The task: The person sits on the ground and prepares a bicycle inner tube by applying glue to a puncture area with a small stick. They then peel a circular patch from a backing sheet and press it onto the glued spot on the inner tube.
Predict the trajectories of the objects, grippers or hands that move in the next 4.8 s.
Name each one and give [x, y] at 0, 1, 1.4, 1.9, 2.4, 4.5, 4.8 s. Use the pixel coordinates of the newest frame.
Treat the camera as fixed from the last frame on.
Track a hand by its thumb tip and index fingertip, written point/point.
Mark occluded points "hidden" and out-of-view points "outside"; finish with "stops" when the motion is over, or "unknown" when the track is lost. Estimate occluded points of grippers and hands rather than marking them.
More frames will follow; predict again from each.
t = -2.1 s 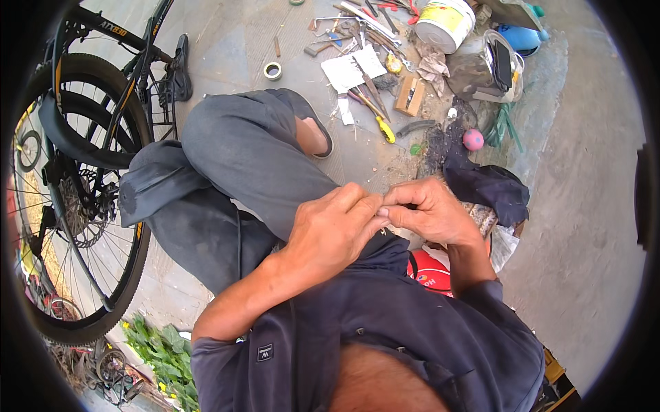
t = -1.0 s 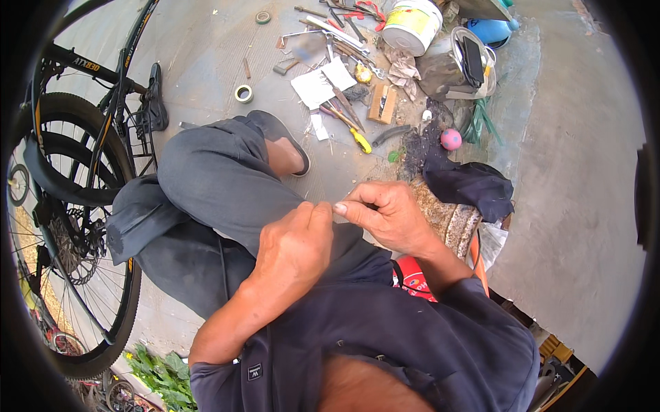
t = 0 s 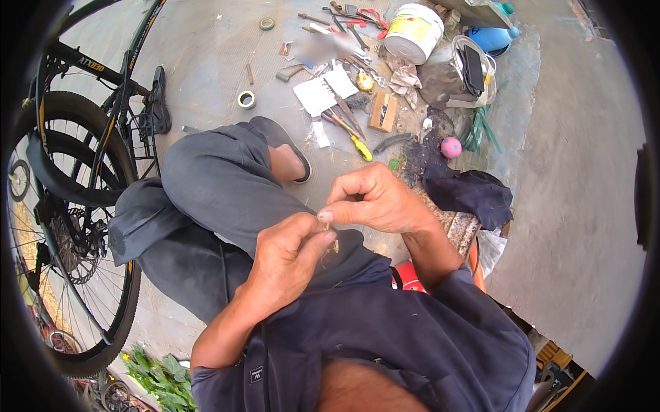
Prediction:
thin pale wooden stick: [332, 235] [300, 241] [287, 234] [277, 225] hidden hidden hidden
small brown cardboard box: [384, 111] [384, 111] [384, 111] [384, 111] [384, 111] [331, 149] [337, 153]
left hand: [329, 235]/[322, 236] [288, 216]/[292, 228] [275, 212]/[276, 227] [266, 209]/[267, 224] [261, 207]/[267, 218] [331, 157]/[298, 126] [322, 162]/[313, 132]
right hand: [322, 216]/[330, 219] [313, 248]/[314, 246] [296, 247]/[293, 235] [292, 236]/[286, 226] [380, 138]/[379, 128] [355, 173]/[367, 158] [362, 167]/[379, 154]

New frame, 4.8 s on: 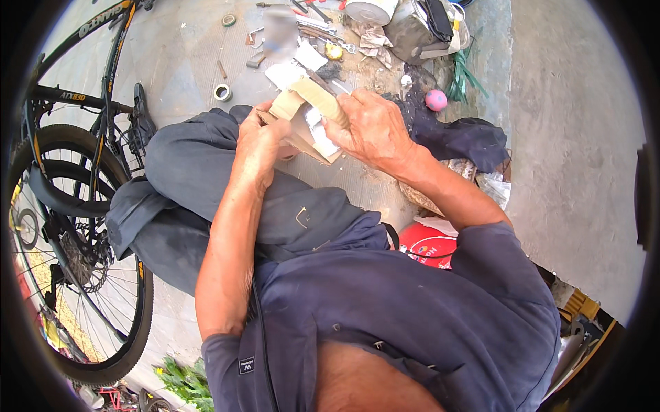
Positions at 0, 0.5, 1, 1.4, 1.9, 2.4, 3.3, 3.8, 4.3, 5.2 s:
thin pale wooden stick: hidden hidden [331, 84] [345, 67] [330, 100] [339, 66] hidden hidden hidden hidden
small brown cardboard box: [307, 118] [312, 135] [298, 129] [316, 127] [332, 159] [328, 139] [348, 131] [344, 122] [334, 131] [320, 147]
left hand: [288, 126]/[279, 103] [274, 123]/[271, 119] [246, 111]/[246, 104] [263, 121]/[261, 110] [301, 171]/[303, 143] [295, 149]/[293, 143] [319, 140]/[316, 137] [315, 143]/[311, 143] [310, 143]/[309, 141] [296, 156]/[304, 152]
right hand: [328, 123]/[343, 108] [322, 125]/[333, 116] [328, 123]/[332, 96] [343, 115]/[346, 90] [338, 135]/[331, 112] [332, 122]/[334, 77] [343, 151]/[363, 102] [339, 141]/[368, 112] [344, 134]/[358, 116] [348, 128]/[358, 126]

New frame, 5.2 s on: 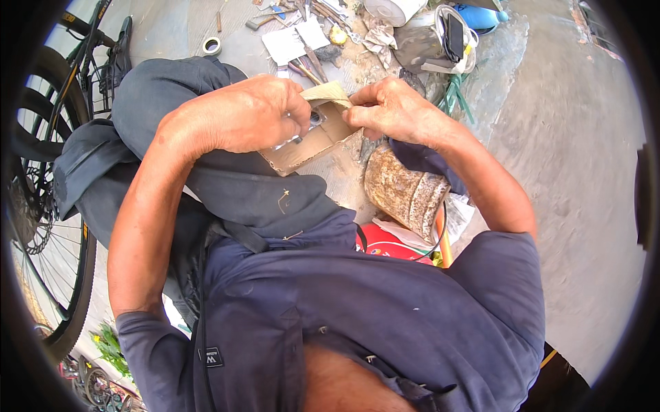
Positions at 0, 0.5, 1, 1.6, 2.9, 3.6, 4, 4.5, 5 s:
thin pale wooden stick: hidden hidden hidden [327, 58] [241, 3] [222, 46] [219, 49] [218, 46] [212, 45]
small brown cardboard box: [315, 129] [324, 88] [350, 79] hidden [351, 80] stops
black bicycle inner tube: [80, 173] [80, 173] [80, 173] [80, 173] [100, 81] [162, 63] [159, 63] [158, 68] [159, 70]
left hand: [288, 132]/[296, 130] [287, 97]/[298, 89] [219, 208]/[230, 187] [129, 215]/[126, 190] [105, 84]/[100, 68] [170, 72]/[168, 61] [166, 71]/[165, 62] [164, 76]/[165, 66] [165, 77]/[166, 69]
right hand: [349, 116]/[355, 116] [349, 102]/[355, 108] [356, 89]/[369, 99] [329, 63]/[327, 57] [250, 4]/[248, 5] [228, 47]/[229, 46] [223, 48]/[223, 47] [224, 46]/[223, 43] [217, 45]/[215, 42]

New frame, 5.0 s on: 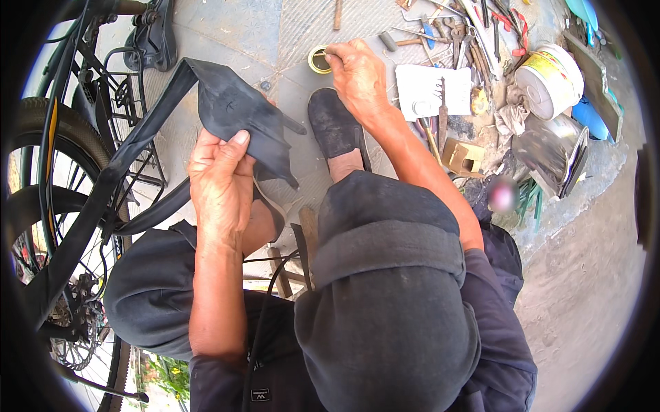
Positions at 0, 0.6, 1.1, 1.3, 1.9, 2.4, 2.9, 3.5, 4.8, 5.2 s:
thin pale wooden stick: [322, 54] [328, 57] [326, 58] [328, 58] [325, 59] [341, 59] [353, 63] [273, 101] [316, 80] [332, 61]
black bicycle inner tube: [229, 103] [234, 103] [239, 105] [242, 102] [244, 103] [249, 100] [252, 99] [254, 96] [254, 101] [247, 100]
left hand: [243, 132]/[242, 102] [249, 132]/[249, 100] [255, 129]/[254, 104] [255, 130]/[256, 106] [258, 130]/[257, 106] [263, 127]/[263, 104] [270, 129]/[268, 100] [278, 134]/[278, 99] [267, 127]/[267, 100] [258, 127]/[257, 102]
right hand: [330, 57]/[329, 51] [335, 61]/[335, 55] [332, 61]/[332, 58] [333, 62]/[332, 56] [330, 64]/[330, 58] [351, 63]/[352, 57] [366, 70]/[364, 63] [296, 100]/[289, 92] [334, 87]/[331, 74] [343, 67]/[342, 58]

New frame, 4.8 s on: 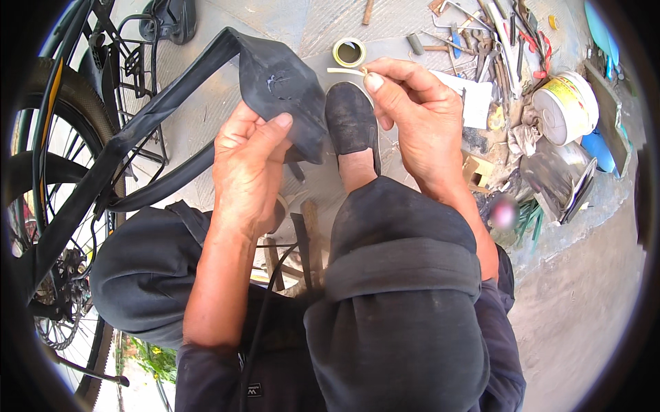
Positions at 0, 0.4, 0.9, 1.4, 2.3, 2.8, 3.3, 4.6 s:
thin pale wooden stick: [346, 71] [358, 55] [350, 54] [360, 57] [300, 89] [317, 78] [315, 81] [353, 55]
right hand: [365, 82]/[363, 68] [369, 63]/[369, 54] [354, 56]/[353, 51] [371, 61]/[371, 54] [331, 95]/[327, 80] [337, 86]/[336, 74] [341, 83]/[341, 72] [359, 58]/[359, 52]

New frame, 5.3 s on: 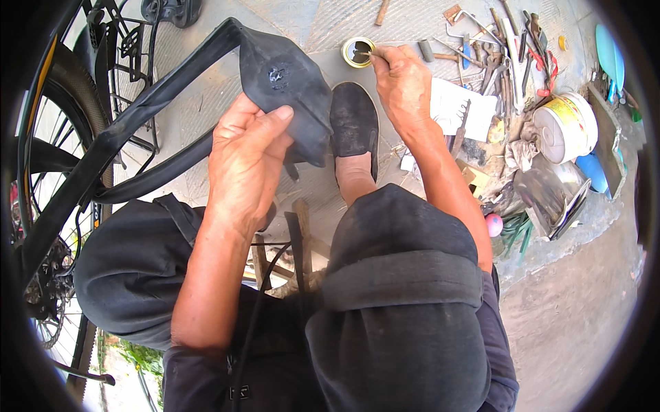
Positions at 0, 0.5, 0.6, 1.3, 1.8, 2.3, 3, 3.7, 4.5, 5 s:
thin pale wooden stick: [364, 54] [341, 71] [320, 68] [331, 80] [335, 71] [329, 73] [310, 100] [299, 85] [289, 92] [304, 84]
black bicycle inner tube: [276, 76] [287, 76] stops
left hand: [289, 106]/[292, 76] [295, 114]/[301, 82] [297, 113]/[304, 82] [298, 112]/[304, 81] [302, 114]/[309, 82] [298, 115]/[309, 83] [299, 113]/[306, 81] stops
right hand: [373, 57]/[375, 49] [372, 81]/[371, 65] [345, 78]/[347, 61] [356, 88]/[355, 73] [364, 78]/[365, 65] [355, 93]/[347, 74] [355, 135]/[329, 113] [333, 129]/[324, 96] [334, 141]/[306, 113] [348, 130]/[319, 104]

